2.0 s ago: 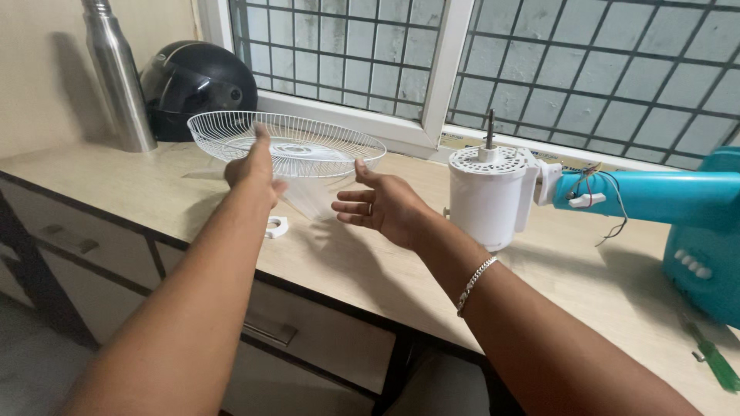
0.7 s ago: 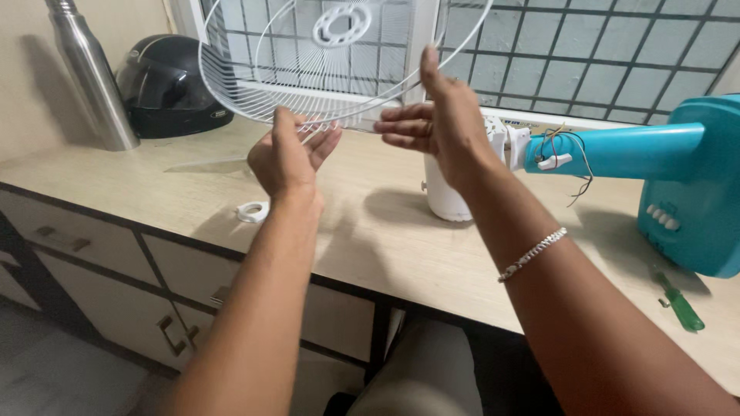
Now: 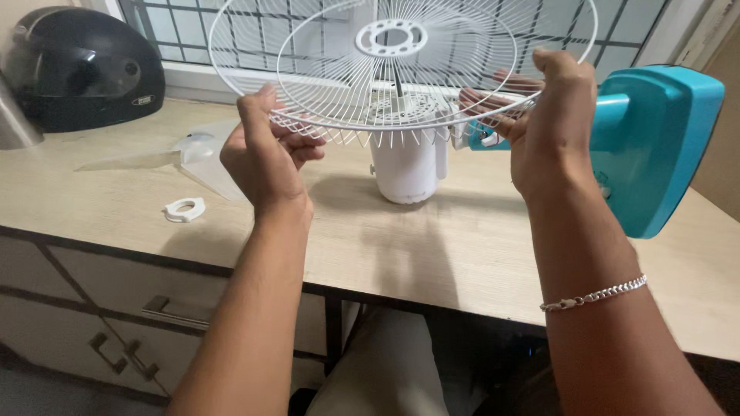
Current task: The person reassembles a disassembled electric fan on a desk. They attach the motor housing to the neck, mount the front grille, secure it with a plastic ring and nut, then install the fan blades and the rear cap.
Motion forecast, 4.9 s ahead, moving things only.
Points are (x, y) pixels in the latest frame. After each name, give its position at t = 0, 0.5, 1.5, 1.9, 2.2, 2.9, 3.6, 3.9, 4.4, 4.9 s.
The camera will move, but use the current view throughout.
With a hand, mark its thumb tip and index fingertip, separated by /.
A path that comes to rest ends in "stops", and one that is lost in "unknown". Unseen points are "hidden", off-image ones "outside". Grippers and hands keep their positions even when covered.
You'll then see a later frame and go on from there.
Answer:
white wire fan grille: (393, 49) (396, 86) (401, 111) (403, 111) (402, 106) (398, 105) (402, 109) (405, 109) (401, 100) (406, 111)
left hand: (260, 87)/(289, 108) (252, 113)/(290, 129) (218, 114)/(260, 121) (231, 134)/(276, 135) (234, 128)/(281, 131) (219, 99)/(279, 132) (403, 174)/(391, 157) (422, 171)/(399, 158) (431, 181)/(388, 148) (430, 179)/(390, 147)
right hand: (547, 56)/(544, 57) (544, 72)/(533, 86) (605, 45)/(582, 82) (613, 28)/(578, 67) (614, 16)/(559, 73) (581, 34)/(561, 63) (581, 58)/(570, 75) (587, 67)/(574, 77) (591, 61)/(579, 64) (587, 66)/(570, 71)

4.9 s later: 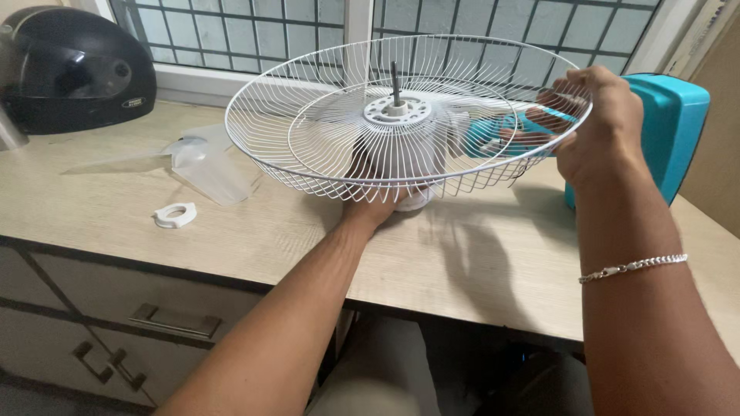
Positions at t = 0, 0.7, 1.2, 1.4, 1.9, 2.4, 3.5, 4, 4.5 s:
left hand: (425, 184)/(385, 152) (424, 185)/(386, 150) (430, 183)/(396, 156) (426, 183)/(389, 155) (433, 185)/(388, 146) (420, 181)/(401, 160) (424, 177)/(404, 154) (421, 197)/(387, 159) (311, 197)/(292, 181)
right hand: (582, 74)/(565, 78) (562, 40)/(535, 51) (541, 44)/(516, 59) (543, 45)/(516, 60) (562, 33)/(539, 57) (557, 37)/(536, 60) (623, 80)/(597, 85) (415, 210)/(407, 213) (318, 215)/(309, 226)

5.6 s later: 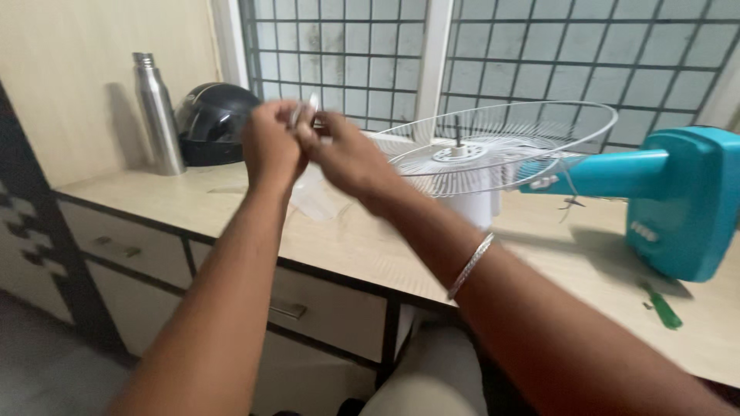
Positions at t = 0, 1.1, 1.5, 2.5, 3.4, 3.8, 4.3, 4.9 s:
white wire fan grille: (468, 151) (468, 151) (481, 173) (488, 187) (501, 203) (504, 200) (498, 191) (496, 170)
white plastic ring nut: (308, 112) (471, 155) (475, 162) (478, 176) (500, 192) (503, 193) (508, 179) (493, 158)
teal fan body with white motor: (599, 176) (599, 176) (597, 185) (603, 195) (606, 205) (600, 203) (601, 216) (583, 187)
left hand: (312, 111)/(304, 113) (478, 143)/(467, 145) (476, 143)/(480, 156) (467, 166)/(477, 167) (489, 183)/(505, 165) (488, 187)/(507, 171) (497, 158)/(506, 165) (502, 140)/(498, 149)
right hand: (300, 129)/(310, 125) (506, 155)/(478, 150) (500, 166)/(483, 149) (716, 125)/outside (670, 242)/(693, 244) (671, 185)/(670, 166) (522, 186)/(518, 166) (516, 164)/(506, 154)

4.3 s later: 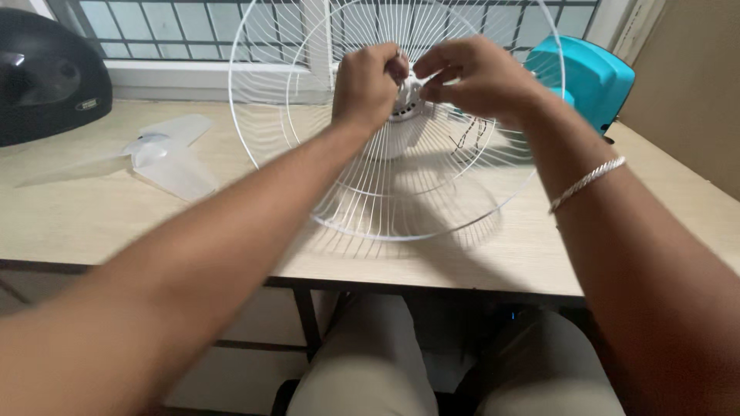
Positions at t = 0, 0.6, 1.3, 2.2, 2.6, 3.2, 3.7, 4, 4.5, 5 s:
white wire fan grille: (399, 106) (395, 78) stops
white plastic ring nut: (408, 90) (390, 64) stops
teal fan body with white motor: (509, 121) (491, 87) stops
left hand: (393, 64)/(405, 71) (398, 38)/(396, 51) (387, 61)/(387, 56) (393, 52)/(386, 51) (390, 65)/(388, 52) (393, 55)/(385, 51) (387, 48)/(386, 49) (387, 67)/(384, 52) (388, 61)/(387, 51) (387, 49)/(386, 50)
right hand: (424, 97)/(417, 72) (417, 68)/(404, 57) (419, 69)/(395, 53) (410, 63)/(411, 64) (413, 56)/(400, 43) (412, 54)/(407, 53) (414, 31)/(411, 54) (420, 7)/(408, 48) (419, 12)/(405, 52) (418, 10)/(408, 58)

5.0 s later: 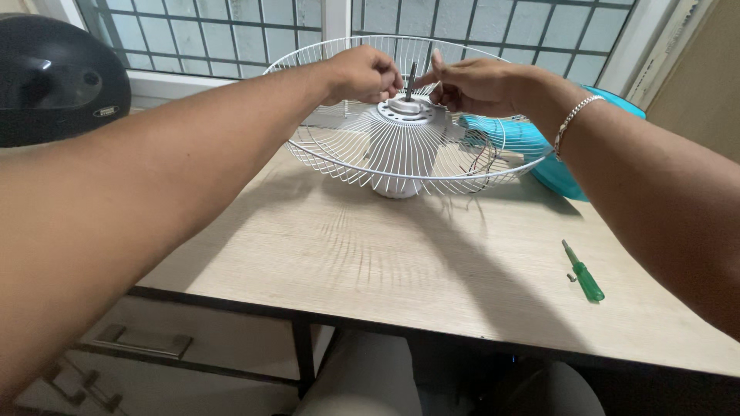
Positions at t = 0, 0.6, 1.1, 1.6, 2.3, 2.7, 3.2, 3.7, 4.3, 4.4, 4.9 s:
left hand: (402, 89)/(401, 90) (399, 102)/(401, 95) (404, 106)/(397, 96) (411, 91)/(392, 94) (402, 97)/(399, 91) (408, 108)/(397, 94) (398, 100)/(395, 81) (409, 111)/(398, 92) (396, 95)/(396, 90) (397, 96)/(397, 91) (408, 112)/(395, 92)
right hand: (435, 56)/(422, 99) (434, 58)/(418, 99) (435, 60)/(430, 99) (431, 63)/(425, 108) (431, 63)/(419, 101) (433, 73)/(429, 105) (430, 75)/(420, 102) (428, 82)/(426, 106) stops

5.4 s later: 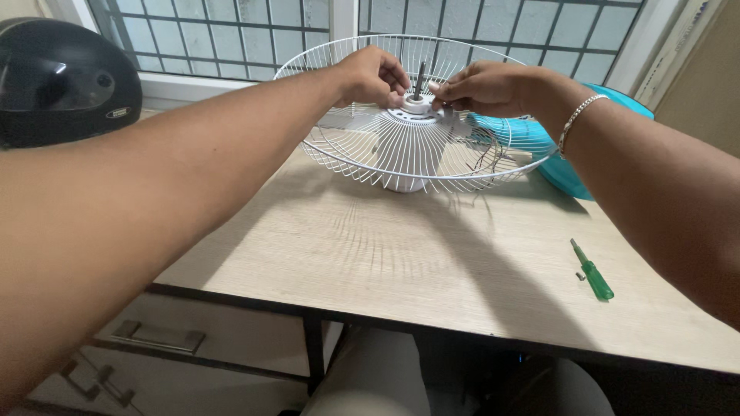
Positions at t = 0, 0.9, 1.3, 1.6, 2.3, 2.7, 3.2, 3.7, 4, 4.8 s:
left hand: (397, 104)/(405, 91) (411, 107)/(408, 92) (409, 102)/(412, 88) (406, 101)/(411, 89) (399, 92)/(403, 81) (410, 110)/(393, 98) (404, 105)/(400, 94) (412, 98)/(398, 90) (417, 115)/(400, 91) (434, 83)/(424, 76)
right hand: (438, 86)/(431, 103) (438, 72)/(433, 103) (438, 73)/(426, 100) (439, 76)/(426, 99) (438, 72)/(428, 98) (440, 85)/(433, 103) (442, 91)/(428, 93) (448, 96)/(434, 100) (451, 99)/(435, 105) (443, 99)/(432, 101)

